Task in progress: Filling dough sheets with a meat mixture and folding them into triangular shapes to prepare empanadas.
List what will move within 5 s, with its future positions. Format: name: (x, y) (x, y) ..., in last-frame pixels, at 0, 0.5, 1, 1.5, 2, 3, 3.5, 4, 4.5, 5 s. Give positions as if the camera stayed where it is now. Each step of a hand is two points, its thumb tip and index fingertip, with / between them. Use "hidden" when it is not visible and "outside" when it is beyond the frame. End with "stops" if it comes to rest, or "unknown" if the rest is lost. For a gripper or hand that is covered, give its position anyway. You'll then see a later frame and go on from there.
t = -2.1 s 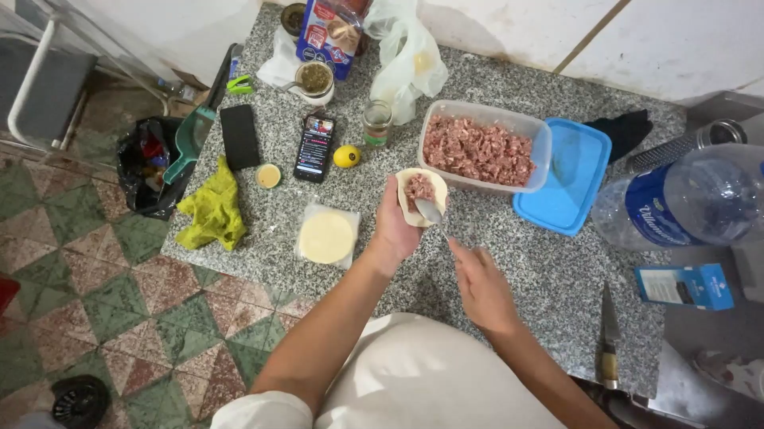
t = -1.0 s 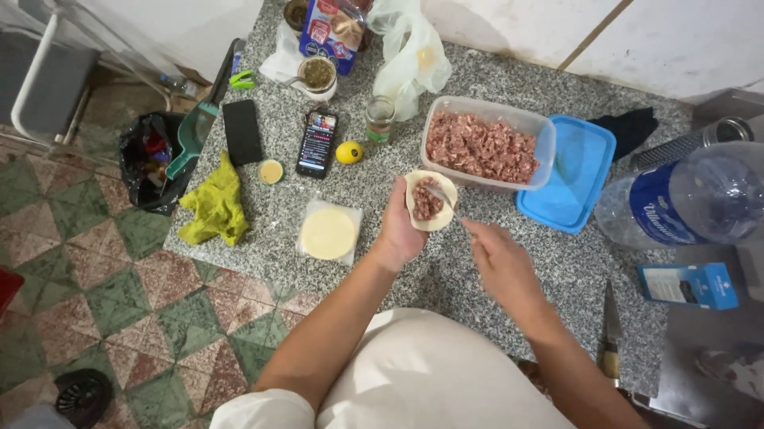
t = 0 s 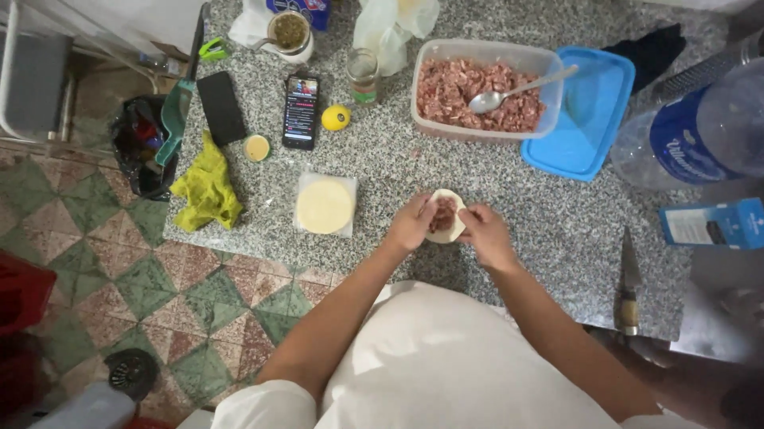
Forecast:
dough disc with meat filling: (444, 216) (447, 218) (453, 206) (457, 223) (446, 221) (443, 229) (442, 225) (444, 227) (446, 232) (449, 233)
left hand: (437, 201)/(434, 195) (437, 207)/(448, 200) (448, 219)/(450, 209) (453, 224)/(457, 222) (424, 223)/(419, 217) (431, 233)/(430, 220) (427, 229)/(427, 223) (434, 230)/(439, 216) (435, 234)/(435, 227) (436, 237)/(440, 228)
right hand: (460, 209)/(462, 212) (456, 216)/(459, 207) (453, 210)/(463, 203) (468, 226)/(465, 217) (467, 227)/(468, 214) (468, 228)/(453, 206) (453, 218)/(448, 206) (454, 220)/(447, 214) (450, 224)/(437, 217) (453, 226)/(438, 222)

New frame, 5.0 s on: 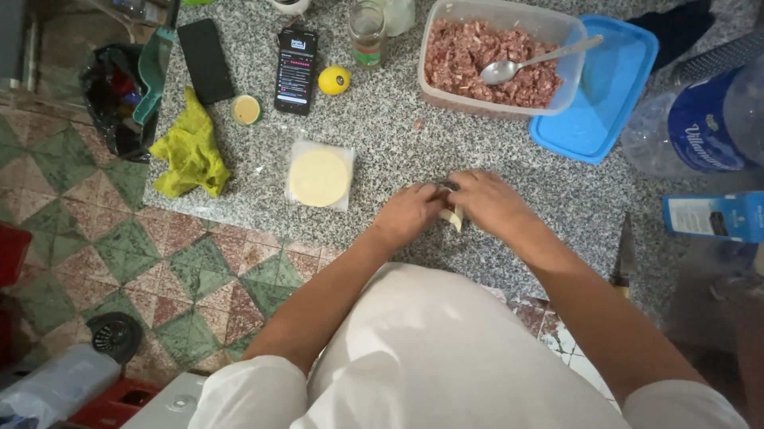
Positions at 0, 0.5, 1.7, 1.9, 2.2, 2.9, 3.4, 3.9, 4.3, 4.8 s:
dough disc with meat filling: (451, 212) (450, 207) (451, 206) (457, 208) (466, 215) (472, 201) (542, 183) (540, 182) (543, 182) (545, 185)
left hand: (437, 216)/(442, 207) (438, 209)/(441, 192) (435, 207)/(436, 196) (461, 193)/(457, 186) (475, 195)/(474, 188) (467, 212)/(468, 198) (531, 193)/(540, 167) (530, 182)/(525, 184) (539, 176)/(535, 169) (547, 173)/(542, 176)
right hand: (456, 205)/(440, 200) (465, 195)/(454, 181) (455, 223)/(467, 212) (457, 225)/(466, 216) (460, 226)/(470, 218) (481, 214)/(488, 208) (546, 205)/(559, 192) (550, 191)/(556, 190) (550, 192)/(560, 191) (549, 202)/(553, 198)

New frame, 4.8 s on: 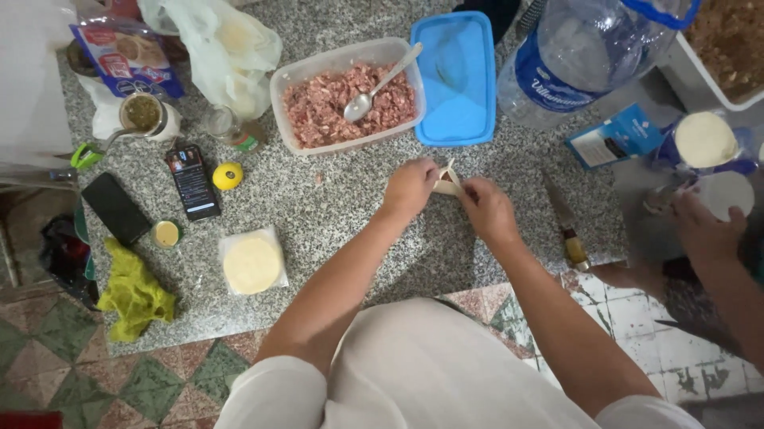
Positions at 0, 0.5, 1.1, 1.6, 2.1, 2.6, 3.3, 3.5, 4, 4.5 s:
round dough disc: (252, 265) (252, 265) (246, 264) (239, 267) (232, 268) (224, 268) (222, 273) (211, 281) (162, 284) (212, 283)
left hand: (437, 173)/(438, 176) (292, 294)/(290, 281) (265, 283)/(266, 290) (211, 267)/(214, 270) (215, 272)/(216, 261) (206, 277)/(198, 274) (227, 283)/(227, 278) (192, 289)/(196, 286) (129, 300)/(130, 296) (202, 302)/(205, 283)
right hand: (459, 194)/(462, 188) (461, 249)/(458, 237) (397, 256)/(397, 248) (390, 278)/(391, 265) (309, 286)/(315, 270) (323, 287)/(325, 272) (307, 293)/(309, 280) (311, 297)/(310, 281) (306, 297)/(303, 281) (191, 283)/(221, 260)

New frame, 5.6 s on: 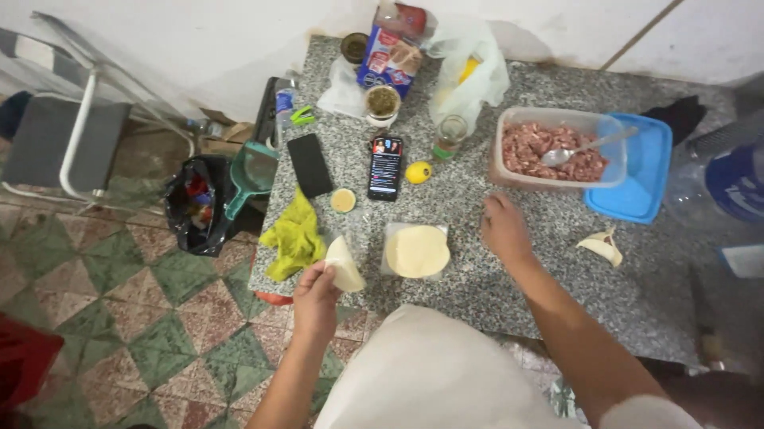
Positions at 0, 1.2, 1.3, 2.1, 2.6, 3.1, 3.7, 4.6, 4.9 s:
round dough disc: (344, 265) (382, 275) (381, 276) (378, 273) (443, 283) (476, 294) (469, 293) (478, 265) (513, 261)
clear plastic separator sheet: hidden hidden hidden hidden hidden hidden hidden (445, 256) (408, 252)
left hand: (330, 270)/(330, 264) (375, 279)/(377, 270) (377, 278)/(378, 269) (373, 278)/(376, 269) (434, 288)/(442, 275) (481, 276)/(488, 273) (488, 268)/(490, 269) (433, 263)/(440, 261) (375, 257)/(378, 253)
right hand: (483, 215)/(482, 200) (509, 227)/(517, 205) (532, 269)/(534, 273) unknown

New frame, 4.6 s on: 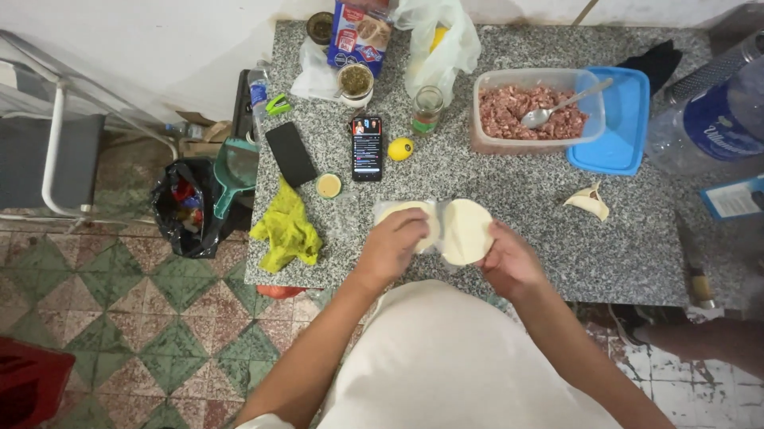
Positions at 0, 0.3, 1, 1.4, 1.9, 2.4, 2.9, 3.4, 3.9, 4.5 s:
metal spoon: (565, 102) (565, 102) (565, 102) (565, 102) (561, 110) (561, 126) (574, 96) (526, 122) (562, 118) (516, 132)
round dough disc: (466, 231) (499, 224) (489, 241) (470, 219) (467, 226) (486, 233) (461, 225) (430, 234) (414, 238) (416, 237)
clear plastic separator sheet: (432, 226) (397, 227) (398, 227) (346, 217) stops
left hand: (421, 235)/(427, 231) (364, 235)/(366, 231) (382, 225)/(379, 217) (448, 189)/(475, 192) (441, 200)/(468, 194) (459, 211)/(479, 201) (435, 204)/(458, 196) (403, 213)/(427, 202) (385, 223)/(410, 212) (389, 220)/(412, 211)
right hand: (492, 223)/(482, 240) (530, 212)/(520, 221) (503, 244)/(499, 222) (501, 200)/(496, 178) (580, 110)/(579, 108) (573, 127)/(583, 129) (587, 110)/(578, 102) (528, 130)/(521, 131) (563, 124)/(557, 122) (525, 132)/(517, 129)

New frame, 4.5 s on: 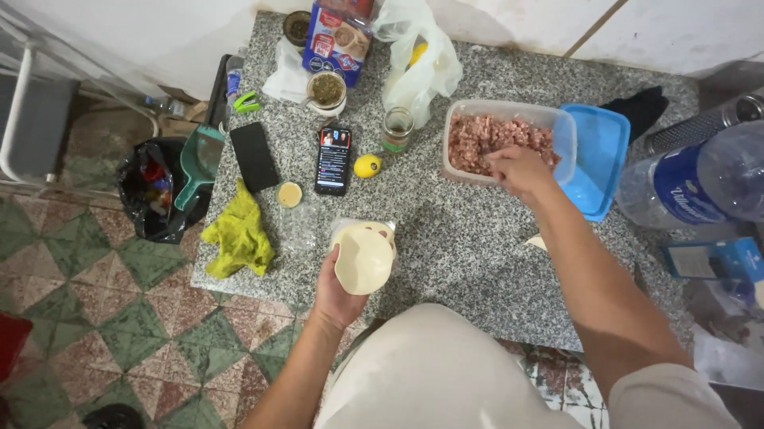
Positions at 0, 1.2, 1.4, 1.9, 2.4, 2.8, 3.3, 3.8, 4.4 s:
metal spoon: (487, 160) (472, 202) (473, 213) (472, 223) (471, 222) (475, 227) (468, 214) (476, 228) (469, 226)
round dough disc: (363, 261) (455, 195) (452, 191) (456, 194) (447, 196) (443, 200) (443, 203) (439, 198) (426, 201)
left hand: (336, 242)/(364, 234) (424, 171)/(454, 166) (424, 171)/(453, 163) (425, 172)/(456, 167) (421, 175)/(447, 172) (417, 176)/(445, 172) (418, 181)/(442, 177) (411, 179)/(440, 175) (398, 180)/(430, 175)
right hand: (495, 162)/(489, 156) (482, 227)/(475, 204) (487, 240)/(475, 221) (492, 239)/(479, 224) (486, 239)/(474, 225) (492, 240)/(478, 227) (485, 229)/(471, 216) (491, 245)/(479, 230) (485, 244)/(470, 227)

